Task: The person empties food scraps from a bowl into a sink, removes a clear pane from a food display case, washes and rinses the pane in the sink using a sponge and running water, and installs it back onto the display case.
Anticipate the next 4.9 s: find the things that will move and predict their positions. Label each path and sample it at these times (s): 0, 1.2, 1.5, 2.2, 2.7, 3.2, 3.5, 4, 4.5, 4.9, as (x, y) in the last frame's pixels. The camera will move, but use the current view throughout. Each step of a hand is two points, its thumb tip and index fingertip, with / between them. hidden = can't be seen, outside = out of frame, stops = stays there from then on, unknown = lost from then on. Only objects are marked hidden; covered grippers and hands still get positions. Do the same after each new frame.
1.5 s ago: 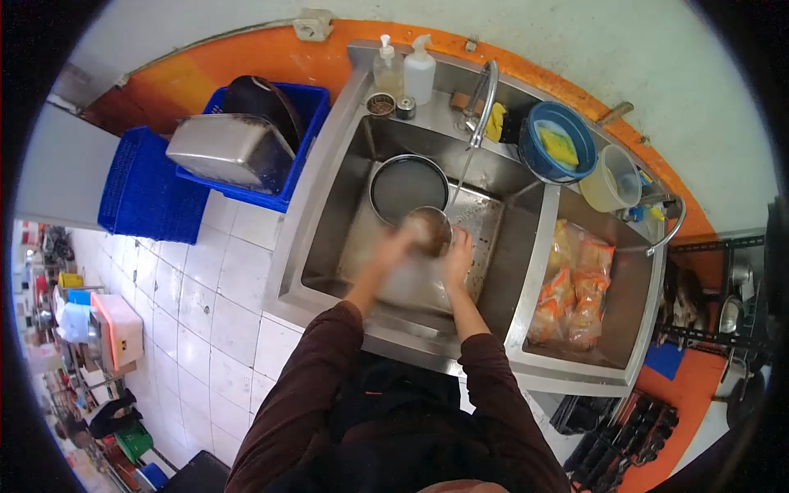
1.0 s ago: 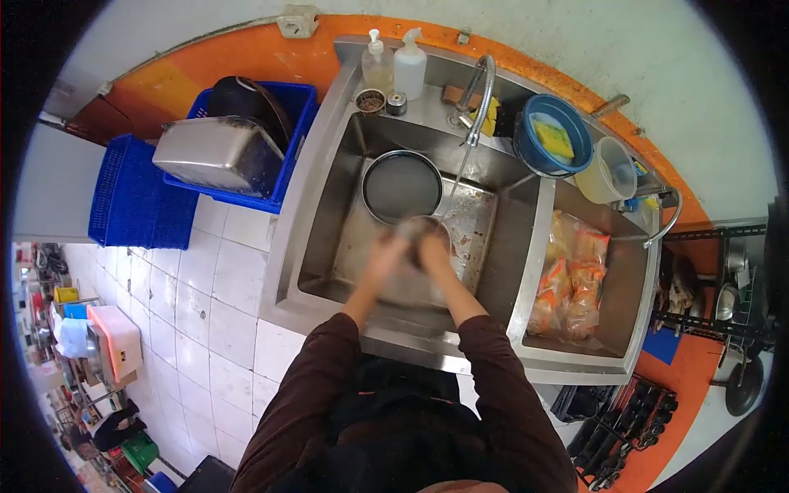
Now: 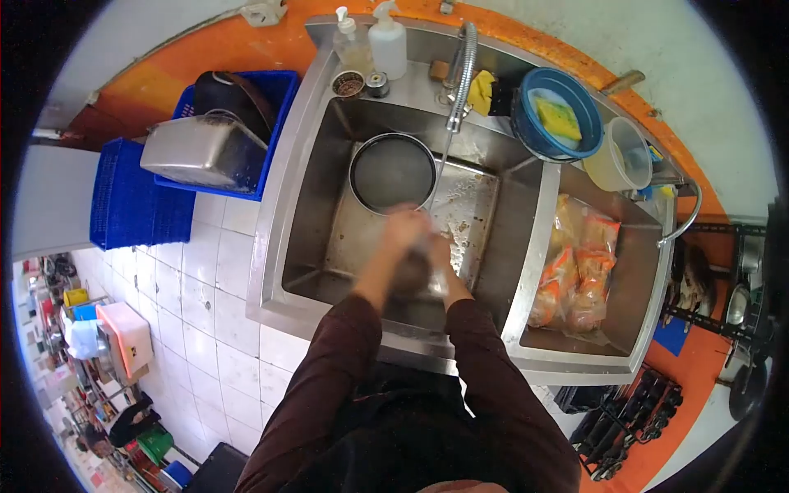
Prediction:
small metal bowl: (413, 263) (422, 249) (405, 266) (375, 251) (373, 173) (377, 171) (376, 167) hidden hidden hidden
left hand: (425, 215)/(423, 219) (443, 239)/(441, 235) (404, 257)/(400, 247) (317, 309)/(320, 300) (289, 329)/(293, 325) (294, 321)/(297, 318) (400, 232)/(400, 227) (409, 229)/(413, 220) (259, 434)/(255, 429) (249, 463)/(249, 460)
right hand: (427, 241)/(426, 240) (411, 238)/(411, 239) (407, 240)/(412, 241) (386, 255)/(395, 252) (381, 189)/(385, 188) (382, 189)/(380, 189) (425, 214)/(419, 215) (417, 213)/(415, 215) (444, 197)/(448, 197) (229, 318)/(230, 316)

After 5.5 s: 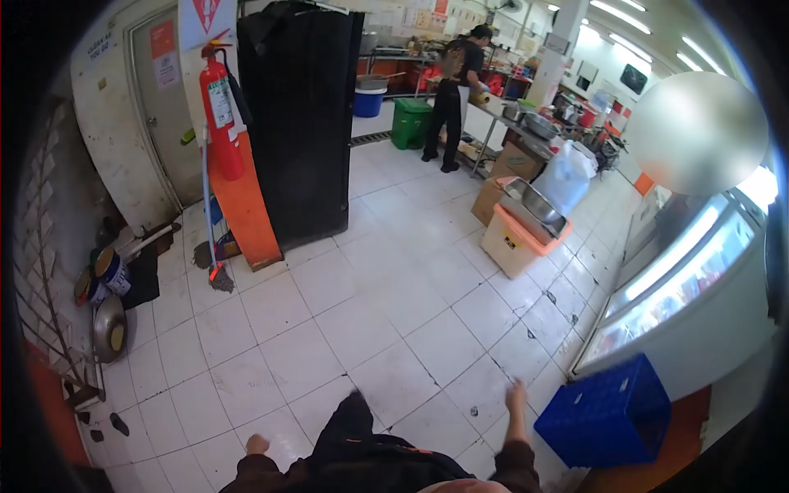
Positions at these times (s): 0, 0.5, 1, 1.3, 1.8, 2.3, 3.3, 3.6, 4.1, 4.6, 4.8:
left hand: (270, 436)/(266, 439) (361, 223)/(357, 224) (366, 159)/(362, 161) (379, 125)/(377, 127) (360, 102)/(358, 104) (371, 79)/(369, 81) (417, 59)/(416, 59) (422, 67)/(421, 68) (438, 63)/(437, 64) (453, 44)/(453, 45) (452, 42)/(452, 43)
right hand: (506, 396)/(509, 392) (455, 311)/(458, 319) (435, 131)/(435, 134) (431, 139)/(432, 142) (419, 110)/(419, 111) (406, 100)/(407, 102) (418, 73)/(419, 75) (437, 70)/(437, 72) (453, 78)/(453, 78) (469, 74)/(469, 74) (470, 61)/(470, 62)

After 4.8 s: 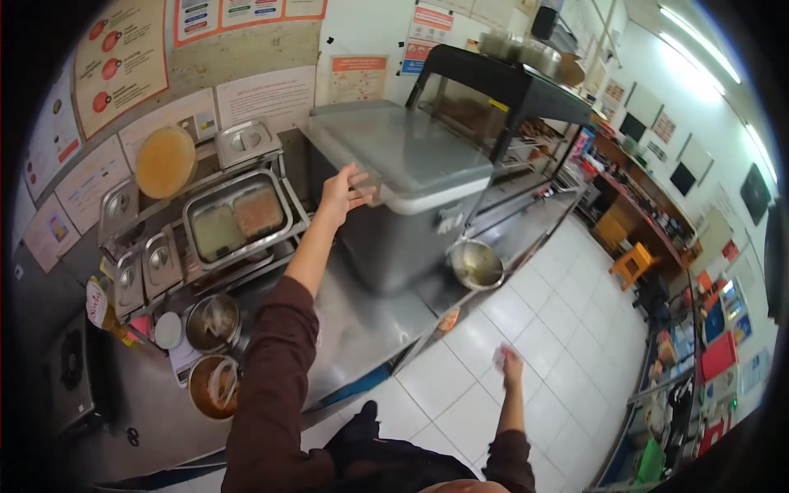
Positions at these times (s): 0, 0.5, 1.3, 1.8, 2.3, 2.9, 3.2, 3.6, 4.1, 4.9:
clear glass pane: (388, 148) (397, 169) (369, 312) outside hidden hidden hidden hidden hidden hidden
left hand: (352, 164)/(359, 172) (374, 183)/(371, 180) (400, 434)/(406, 443) outside unknown
right hand: (508, 349)/(501, 347) (511, 156)/(495, 171) (501, 274)/(500, 261) (337, 482)/(336, 472) unknown

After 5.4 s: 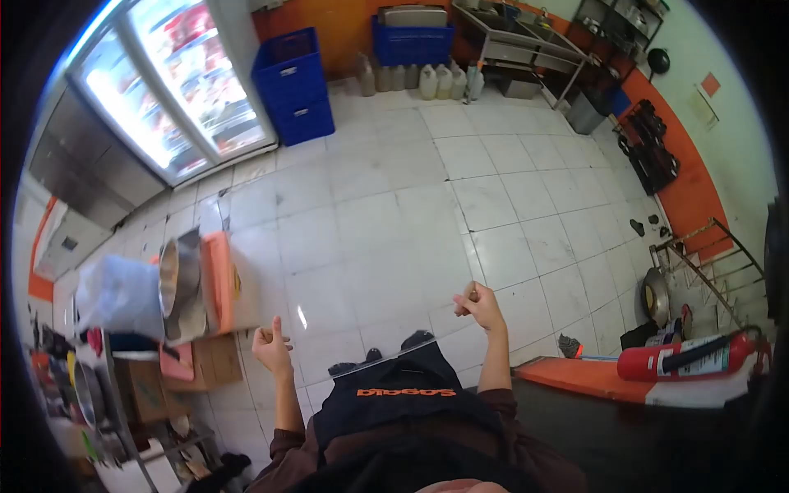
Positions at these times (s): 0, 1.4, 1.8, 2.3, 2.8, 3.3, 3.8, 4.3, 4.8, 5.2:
clear glass pane: (364, 274) outside outside (508, 15) (505, 23) (509, 17) (507, 16) (502, 15) stops
yellow-green sponge: hidden hidden hidden (511, 6) (511, 6) (509, 10) (508, 11) (492, 37) (486, 38) (485, 42)
left hand: (277, 318)/(276, 336) outside outside (485, 8)/(486, 12) (483, 15)/(486, 18) (502, 12)/(493, 11) stops
right hand: (454, 296)/(464, 300) (548, 10)/(548, 13) outside (524, 19)/(524, 20) (524, 30)/(522, 29) (511, 9)/(508, 8) (508, 11)/(505, 10) (494, 35)/(493, 39) (484, 35)/(483, 41) (483, 39)/(483, 45)

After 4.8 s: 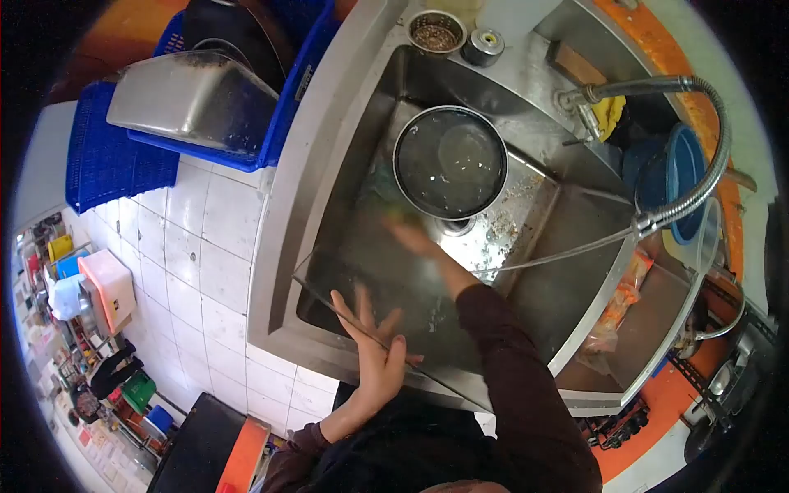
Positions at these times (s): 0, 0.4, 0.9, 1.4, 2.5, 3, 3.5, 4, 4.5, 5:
clear glass pane: (401, 302) (384, 293) (372, 289) (367, 292) (383, 309) (393, 323) (401, 342) (408, 337) (399, 323) (392, 292)
yellow-green sponge: (394, 218) (395, 212) (394, 214) (379, 196) (362, 224) (315, 281) (347, 326) (432, 291) (421, 252) (369, 206)
left hand: (396, 340)/(333, 295) (387, 340)/(325, 299) (384, 343)/(319, 300) (381, 344)/(318, 297) (384, 354)/(317, 303) (352, 332)/(321, 300) (316, 338)/(295, 311) (348, 322)/(294, 309) (345, 321)/(293, 309) (341, 315)/(291, 305)
right hand: (377, 217)/(382, 210) (385, 210)/(386, 211) (387, 213)/(384, 212) (376, 204)/(381, 198) (361, 239)/(366, 237) (327, 306)/(324, 297) (351, 341)/(336, 323) (419, 302)/(420, 299) (409, 256)/(410, 256) (370, 211)/(375, 207)

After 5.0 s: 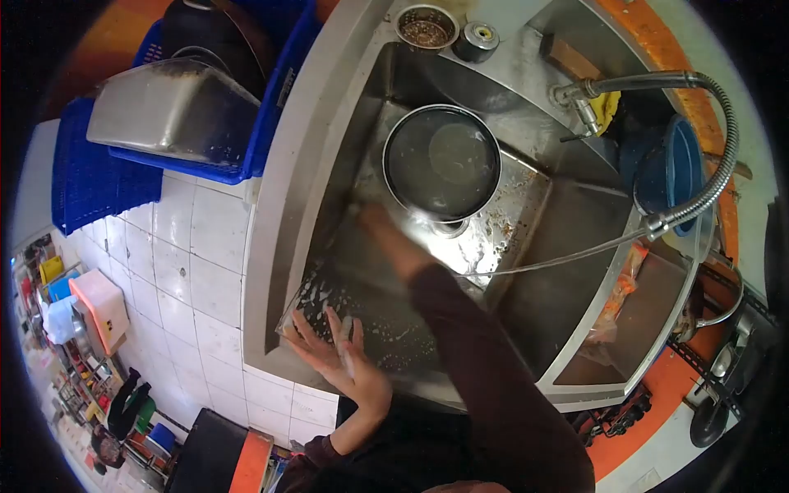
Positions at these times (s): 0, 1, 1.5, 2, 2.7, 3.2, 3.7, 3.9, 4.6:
clear glass pane: (394, 308) (405, 327) (415, 339) (407, 352) (441, 345) (449, 316) (456, 326) (458, 328) (453, 323)
yellow-green sponge: (360, 212) (337, 234) (381, 286) (403, 364) (429, 307) (420, 241) (473, 280) (461, 272) (460, 267)
left hand: (343, 337)/(288, 328) (343, 342)/(289, 334) (348, 341)/(296, 332) (352, 346)/(309, 330) (420, 354)/(372, 337) (431, 349)/(377, 336) stops
right hand: (361, 217)/(366, 213) (342, 251)/(343, 252) (396, 300)/(394, 298) (416, 391)/(413, 383) (442, 330)/(438, 323) (422, 253)/(421, 243) (461, 276)/(458, 269) (451, 275)/(452, 274) (443, 272)/(443, 264)

